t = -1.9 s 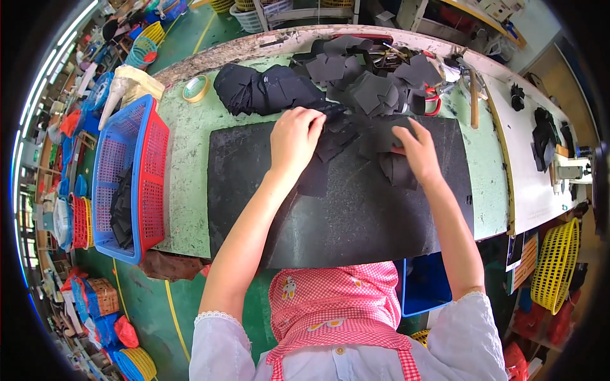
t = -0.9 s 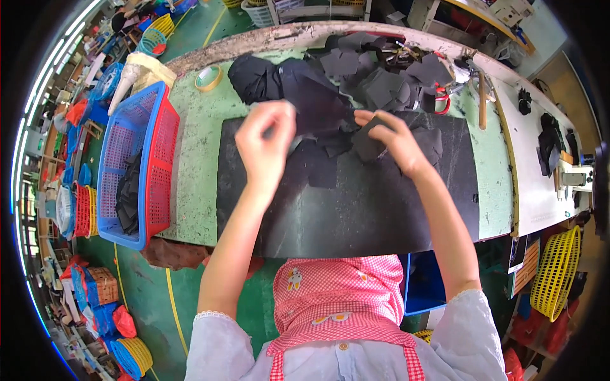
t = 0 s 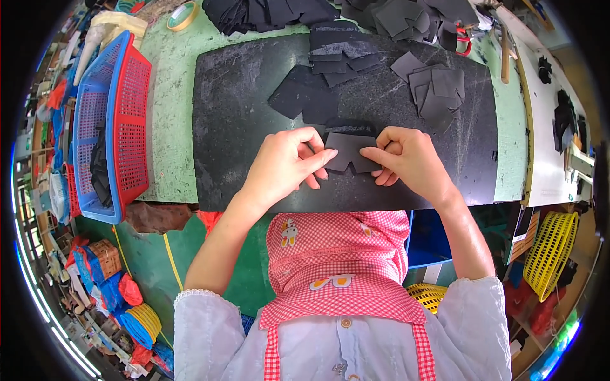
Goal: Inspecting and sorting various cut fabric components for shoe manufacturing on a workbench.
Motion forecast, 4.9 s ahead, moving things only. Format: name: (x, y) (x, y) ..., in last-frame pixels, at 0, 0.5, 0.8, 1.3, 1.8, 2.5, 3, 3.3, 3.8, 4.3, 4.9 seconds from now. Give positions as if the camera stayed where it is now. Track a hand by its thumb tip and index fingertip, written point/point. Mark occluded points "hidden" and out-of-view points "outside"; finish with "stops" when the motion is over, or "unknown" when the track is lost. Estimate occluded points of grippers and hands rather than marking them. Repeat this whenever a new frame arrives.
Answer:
grey notched fabric piece: (350, 152) (333, 164) (227, 144) stops
black fabric shoe panel: (350, 128) (333, 141) (219, 126) stops
grey notched fabric piece: hidden hidden hidden hidden (440, 93) (443, 90) (458, 86) (489, 90) (376, 126) (347, 143) hidden
black fabric shoe panel: (297, 93) (297, 93) (300, 84) (335, 131) (335, 131) (335, 131) (335, 131) (335, 131) (340, 125) (346, 117) hidden
small stack of grey fabric pieces: (435, 90) (435, 90) (429, 90) (423, 81) (421, 80) (424, 80) (430, 84) (434, 84) (437, 88) stops
left hand: (334, 153)/(321, 160) (319, 161)/(322, 113) (300, 133)/(302, 95) (421, 148)/(433, 114) (417, 143)/(432, 116) (419, 144)/(430, 117) (424, 141)/(433, 115) (430, 139)/(431, 115) (371, 113)/(377, 124) (330, 146)/(317, 157) (357, 197)/(362, 152)
right hand: (366, 150)/(379, 157) (368, 151)/(372, 130) (449, 89)/(451, 63) (434, 100)/(439, 85) (438, 96)/(443, 96) (437, 93)/(443, 82) (468, 82)/(468, 87) (505, 95)/(503, 97) (401, 130)/(399, 131) (367, 141)/(376, 150) (375, 137)/(375, 115)

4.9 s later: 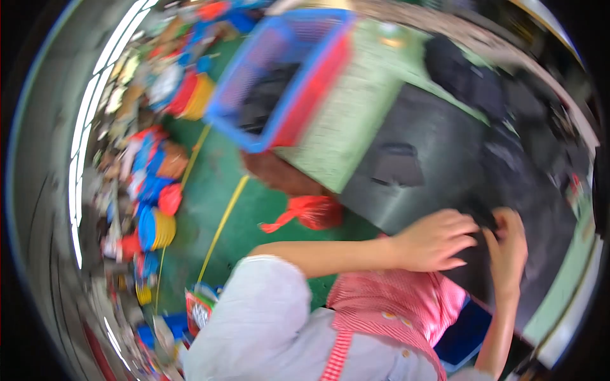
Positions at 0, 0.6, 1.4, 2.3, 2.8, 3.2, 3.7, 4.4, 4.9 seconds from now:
grey notched fabric piece: hidden hidden (418, 167) (412, 145) stops
grey notched fabric piece: hidden hidden (522, 239) (510, 233) (465, 222) (467, 224) (456, 198) (417, 171) (417, 171)
black fabric shoe panel: hidden hidden (494, 219) (494, 219) (484, 205) (480, 206) (462, 182) (432, 166) (432, 166)
grey notched fabric piece: hidden hidden hidden hidden hidden hidden hidden (557, 235) (513, 205)
black fabric shoe panel: hidden hidden hidden hidden hidden hidden hidden (495, 192) (467, 197)
small stack of black fabric panels: (505, 157) (505, 157) (505, 157) (505, 157) (505, 157) (505, 157) (505, 157) (498, 176) (484, 191)
left hand: (451, 267)/(477, 237) (471, 226)/(491, 199) (407, 152)/(406, 115) (508, 243)/(518, 207) (458, 212)/(444, 211) (455, 216)/(444, 216) (434, 199)/(461, 160) (494, 187)/(498, 179) (450, 185)/(452, 173)
right hand: (488, 231)/(497, 216) (498, 225)/(501, 221) (517, 235)/(521, 226) (510, 233)/(513, 226) (477, 227)/(476, 238) (479, 228)/(480, 238) (501, 226)/(511, 219) (548, 233)/(546, 224) (503, 210)/(507, 193)

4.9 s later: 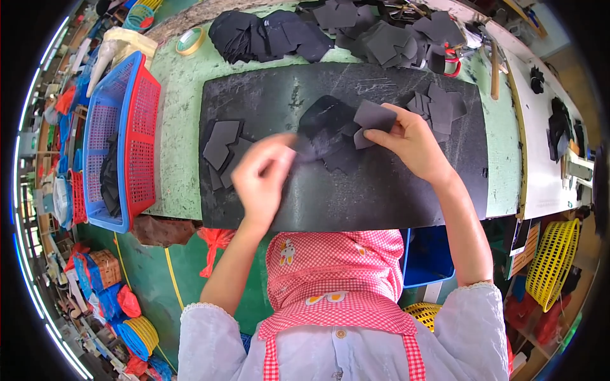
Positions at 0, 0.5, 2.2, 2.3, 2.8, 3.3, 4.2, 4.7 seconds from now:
grey notched fabric piece: (374, 122) (350, 170) (255, 163) stops
black fabric shoe panel: (313, 148) (326, 197) (248, 142) stops
grey notched fabric piece: hidden hidden hidden (421, 124) (406, 184) (347, 155) (351, 181) (340, 182)
black fabric shoe panel: hidden hidden hidden hidden (339, 125) (342, 122) (338, 156) (338, 158)
small stack of grey fabric pieces: (438, 108) (438, 108) (459, 96) (424, 94) (403, 96) stops
small stack of black fabric panels: (332, 129) (332, 129) (332, 103) (331, 102) (336, 102) (347, 104) (352, 124) (352, 124)
left hand: (286, 149)/(281, 137) (321, 162)/(326, 165) (345, 141)/(352, 111) (361, 137)/(366, 105) (334, 118)/(338, 103) (344, 126)/(353, 104) (326, 175)/(320, 178) (323, 181)/(314, 185)
right hand: (366, 133)/(362, 114) (385, 190)/(376, 195) (460, 103)/(454, 91) (454, 108)/(440, 104) (412, 185)/(410, 159) (367, 162)/(370, 152) (357, 174)/(361, 176) (359, 178)/(367, 183)

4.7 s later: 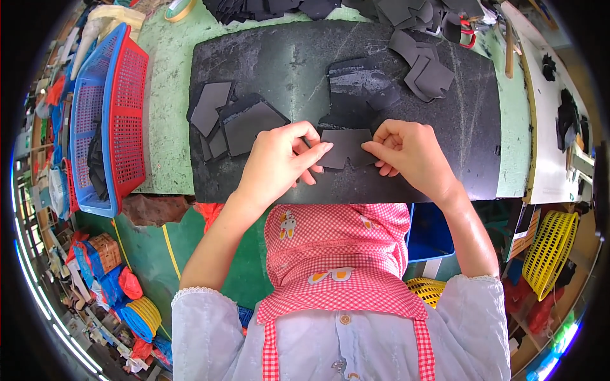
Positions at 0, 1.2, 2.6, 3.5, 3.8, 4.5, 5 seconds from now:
grey notched fabric piece: (345, 149) (247, 124) (247, 124) hidden hidden hidden hidden
black fabric shoe panel: (343, 123) (240, 101) (240, 101) hidden hidden hidden hidden
grey notched fabric piece: (435, 79) (441, 91) (351, 146) (249, 120) stops
black fabric shoe panel: hidden (372, 86) (350, 120) (236, 101) stops
grey notched fabric piece: hidden hidden hidden hidden (422, 78) (431, 79) (461, 91)
black fabric shoe panel: hidden hidden hidden (350, 111) (357, 92) (364, 122) (364, 122)
small stack of black fabric panels: (362, 86) (367, 75) (354, 99) hidden hidden hidden hidden
left hand: (328, 147)/(318, 152) (373, 105)/(377, 83) (332, 146)/(317, 150) (248, 111)/(237, 82) (373, 158)/(375, 114) (289, 154)/(273, 100) (270, 170)/(261, 124)
right hand: (367, 145)/(376, 150) (439, 93)/(447, 80) (373, 142)/(379, 151) (412, 104)/(405, 87) (434, 79)/(426, 66) (440, 93)/(441, 85) (447, 84)/(450, 82)

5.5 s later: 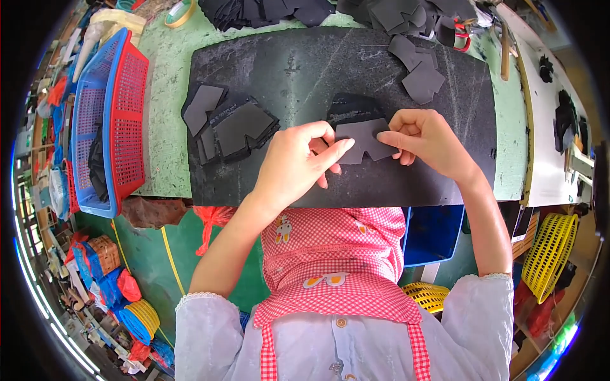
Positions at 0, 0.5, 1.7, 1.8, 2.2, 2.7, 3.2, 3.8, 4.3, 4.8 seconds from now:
grey notched fabric piece: (365, 140) (357, 136) (369, 146) (370, 147) (305, 139) (224, 134) stops
black fabric shoe panel: (356, 110) (355, 108) (360, 127) (364, 126) (295, 117) (216, 115) stops
grey notched fabric piece: (423, 83) (423, 83) (423, 83) (423, 83) (421, 85) (430, 90) (369, 138) (365, 157) (362, 172) (330, 172)
black fabric shoe panel: hidden hidden hidden hidden (361, 133) (361, 133) (361, 133) (366, 123) (362, 145) (320, 156)
left hand: (348, 145)/(331, 154) (339, 142)/(324, 130) (348, 148)/(344, 126) (346, 156)/(346, 137) (295, 148)/(274, 90) (361, 192)/(371, 151) (351, 139)/(334, 145) (367, 193)/(364, 139) (347, 145)/(349, 137) (278, 167)/(281, 168)
right hand: (378, 135)/(385, 140) (377, 131)/(383, 119) (379, 118)/(368, 111) (383, 120)/(364, 112) (434, 87)/(417, 73) (435, 98)/(432, 86) (386, 139)/(390, 144) (390, 140)/(390, 125) (380, 149)/(376, 129) (375, 118)/(377, 117)

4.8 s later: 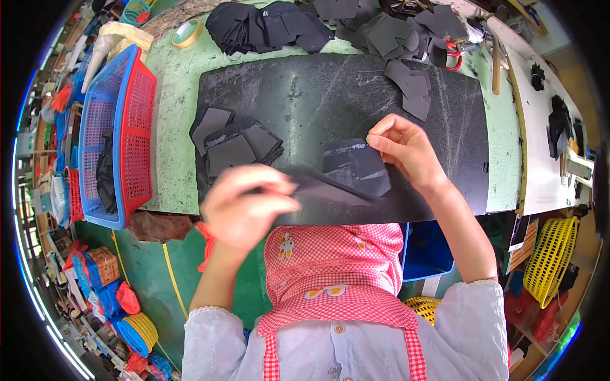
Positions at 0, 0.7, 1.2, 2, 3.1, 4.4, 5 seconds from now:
grey notched fabric piece: (329, 193) (239, 151) (239, 151) (239, 151) hidden hidden hidden
black fabric shoe panel: (319, 178) (224, 138) (224, 138) (224, 138) hidden hidden hidden
grey notched fabric piece: (417, 103) (417, 84) (388, 132) (349, 169) (236, 160) hidden hidden
black fabric shoe panel: (356, 168) (372, 172) (357, 176) (349, 146) (227, 136) hidden hidden
bundle of paired grey and black pieces: hidden hidden hidden hidden (242, 161) (115, 170) (113, 174)
left hand: (281, 189)/(284, 190) (378, 190)/(386, 164) (385, 134)/(393, 113) (329, 168)/(317, 171) (214, 120)/(211, 126) (104, 162)/(88, 166) (293, 28)/(266, 14)
right hand: (370, 141)/(372, 140) (426, 85)/(428, 85) (411, 116)/(412, 118) (368, 172)/(376, 179) (253, 158)/(248, 119) (290, 153)/(277, 140) (317, 48)/(327, 23)

